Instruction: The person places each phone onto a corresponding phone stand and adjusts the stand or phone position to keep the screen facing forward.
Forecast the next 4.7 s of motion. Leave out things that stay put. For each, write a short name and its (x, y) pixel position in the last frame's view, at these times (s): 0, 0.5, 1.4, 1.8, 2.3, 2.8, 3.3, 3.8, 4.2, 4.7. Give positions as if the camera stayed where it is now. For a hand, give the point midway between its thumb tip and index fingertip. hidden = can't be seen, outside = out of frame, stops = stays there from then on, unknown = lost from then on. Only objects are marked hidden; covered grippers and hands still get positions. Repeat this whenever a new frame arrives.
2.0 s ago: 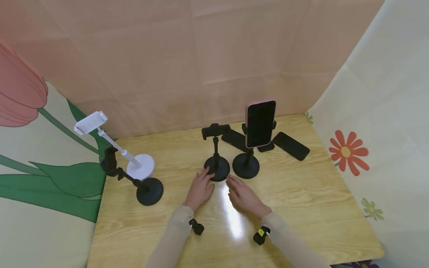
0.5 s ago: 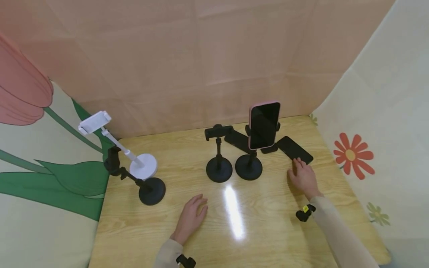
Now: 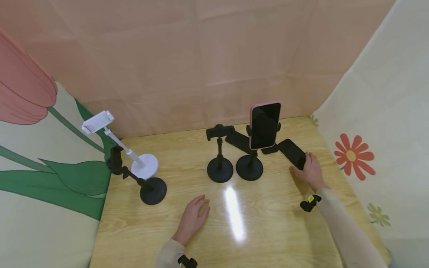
black smartphone: (293, 153) (293, 154) (294, 159) (304, 146) (307, 138) (295, 148) (261, 169) (230, 195) (224, 206) (223, 207)
left hand: (220, 204) (222, 206) (225, 209) (228, 207) (230, 208) (232, 205) (228, 199) (224, 189) (226, 192) (228, 200)
right hand: (310, 159) (311, 161) (308, 166) (316, 153) (318, 147) (307, 157) (281, 175) (255, 196) (248, 203) (247, 203)

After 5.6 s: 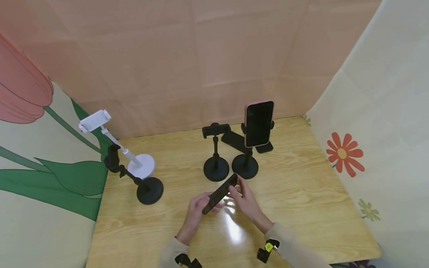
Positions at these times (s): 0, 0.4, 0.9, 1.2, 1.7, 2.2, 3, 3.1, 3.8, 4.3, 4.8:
black smartphone: (220, 194) (221, 193) (223, 189) (223, 189) (225, 187) (224, 187) (230, 186) (230, 185) (230, 187) (231, 187) (230, 181)
left hand: (224, 195) (225, 195) (226, 195) (225, 195) (226, 194) (223, 191) (210, 161) (208, 155) (215, 130) stops
right hand: (243, 181) (242, 178) (239, 175) (239, 174) (241, 173) (244, 170) (248, 169) (248, 170) (246, 172) (246, 173) (244, 168)

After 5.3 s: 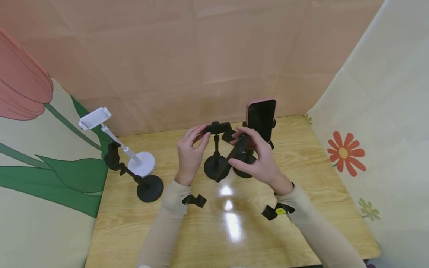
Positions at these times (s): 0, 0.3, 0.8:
black smartphone: (233, 157) (231, 143) (222, 128)
right hand: (244, 143) (239, 130) (228, 119)

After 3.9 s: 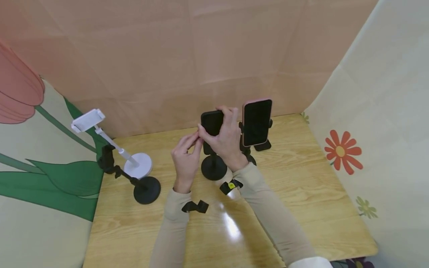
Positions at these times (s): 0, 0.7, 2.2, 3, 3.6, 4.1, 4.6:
left hand: (212, 135) (211, 135) (213, 161) (188, 184) (176, 187) (174, 190) (172, 190)
right hand: (220, 116) (217, 116) (233, 153) (234, 176) (233, 184) (233, 185) (233, 187)

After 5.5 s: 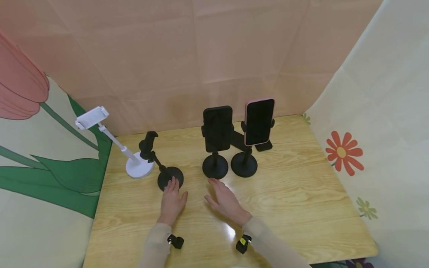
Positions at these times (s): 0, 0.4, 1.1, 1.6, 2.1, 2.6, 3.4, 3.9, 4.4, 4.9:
black phone stand: (159, 163) (167, 161) (181, 161) (181, 161) (183, 157) stops
left hand: (193, 186) (197, 185) (201, 186) (199, 186) (200, 182) (200, 181) (200, 180) (200, 181) (201, 188) (207, 194)
right hand: (218, 187) (209, 187) (205, 186) (206, 187) (206, 186) (206, 186) (206, 185) (216, 192) (242, 190) (257, 182)

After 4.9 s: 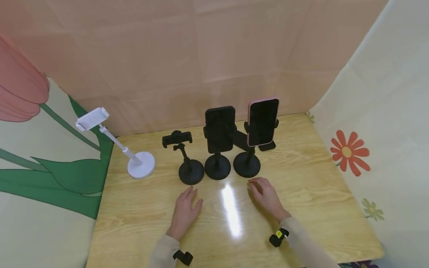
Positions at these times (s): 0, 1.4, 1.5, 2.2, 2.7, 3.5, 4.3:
black smartphone: (266, 145) (264, 145) (265, 146) (269, 157) (269, 156) (273, 159) (296, 143)
left hand: (209, 195) (212, 197) (212, 197) (216, 201) (215, 200) (216, 202) (220, 202)
right hand: (260, 183) (277, 146) (278, 147) (285, 168) (284, 164) (286, 165) (307, 150)

